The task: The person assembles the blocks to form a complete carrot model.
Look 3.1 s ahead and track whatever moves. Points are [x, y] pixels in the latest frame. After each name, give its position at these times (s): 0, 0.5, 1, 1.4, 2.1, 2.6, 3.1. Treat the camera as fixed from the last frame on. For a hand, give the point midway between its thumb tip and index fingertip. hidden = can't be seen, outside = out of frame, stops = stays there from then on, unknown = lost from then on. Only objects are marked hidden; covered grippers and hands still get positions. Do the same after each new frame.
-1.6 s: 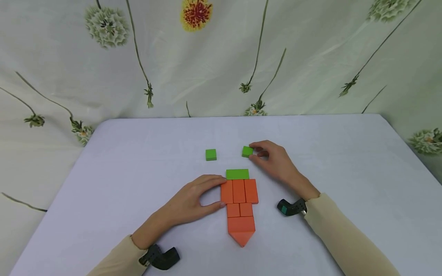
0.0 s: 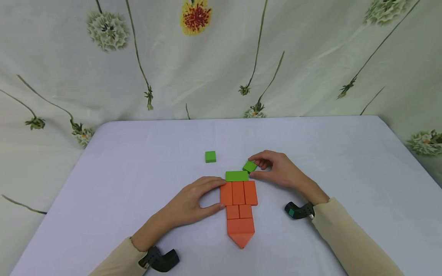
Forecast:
right hand: [242, 169] [242, 169] [235, 159] [218, 155] [206, 157] [212, 159] unknown

